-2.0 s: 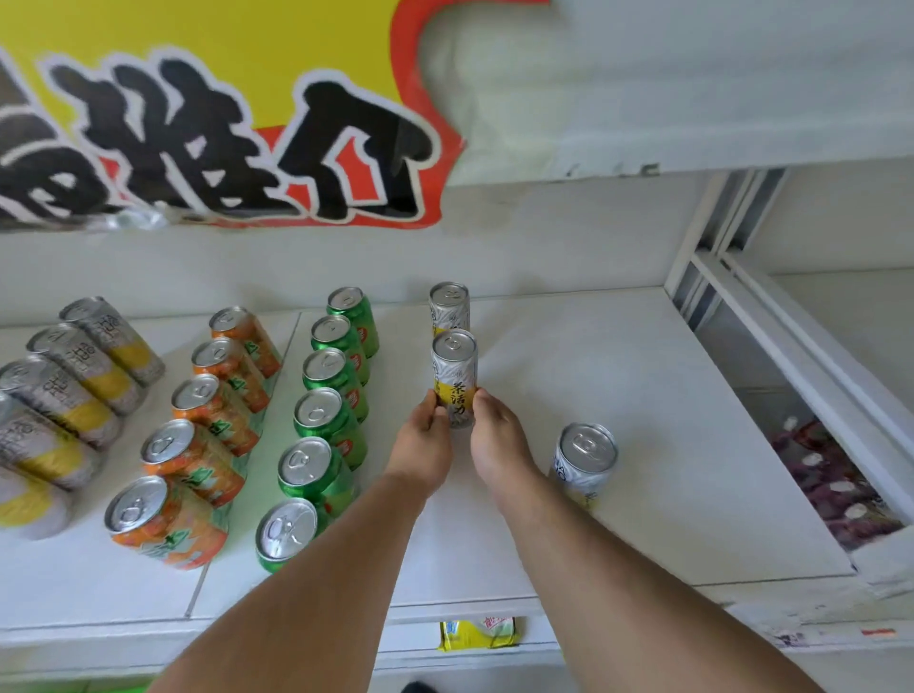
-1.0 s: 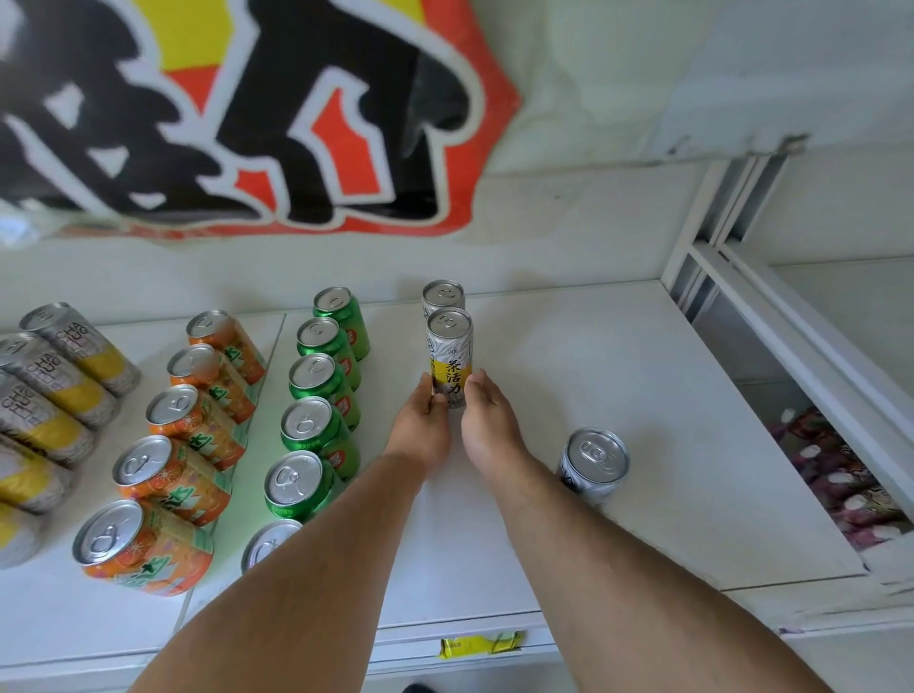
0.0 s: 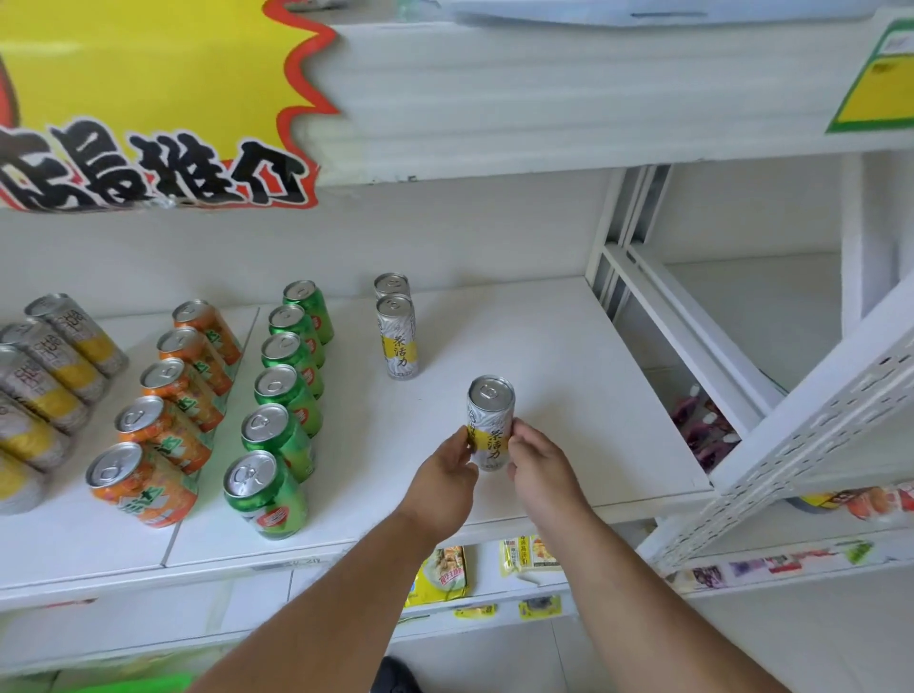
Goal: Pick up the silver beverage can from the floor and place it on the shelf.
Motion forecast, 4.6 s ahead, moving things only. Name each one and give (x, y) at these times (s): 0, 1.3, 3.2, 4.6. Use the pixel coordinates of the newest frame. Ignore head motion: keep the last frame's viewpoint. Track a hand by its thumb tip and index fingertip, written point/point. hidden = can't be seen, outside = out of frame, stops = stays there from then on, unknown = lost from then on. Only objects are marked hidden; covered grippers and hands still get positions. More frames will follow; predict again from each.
silver and yellow beverage can: (490, 423) (402, 366) (400, 359) (400, 359)
left hand: (467, 471)/(488, 429) (390, 396)/(397, 373) outside outside
right hand: (511, 443)/(486, 424) (419, 369)/(403, 378) outside outside

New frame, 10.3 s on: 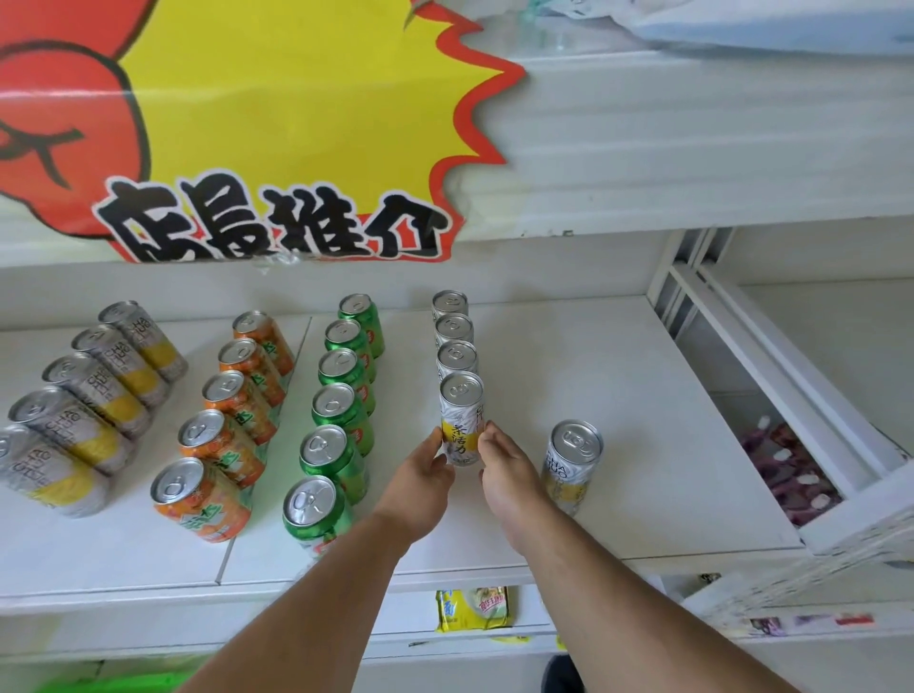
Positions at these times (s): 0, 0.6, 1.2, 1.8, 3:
silver and yellow beverage can: (570, 466) (570, 466) (557, 472) (466, 488) (465, 457)
left hand: (445, 469)/(459, 427) (509, 513)/(502, 483) (540, 518)/(561, 480) (440, 548)/(452, 492) (452, 511)/(458, 456)
right hand: (481, 433)/(485, 419) (588, 533)/(574, 543) (582, 482)/(556, 479) (496, 506)/(478, 524) (488, 474)/(464, 468)

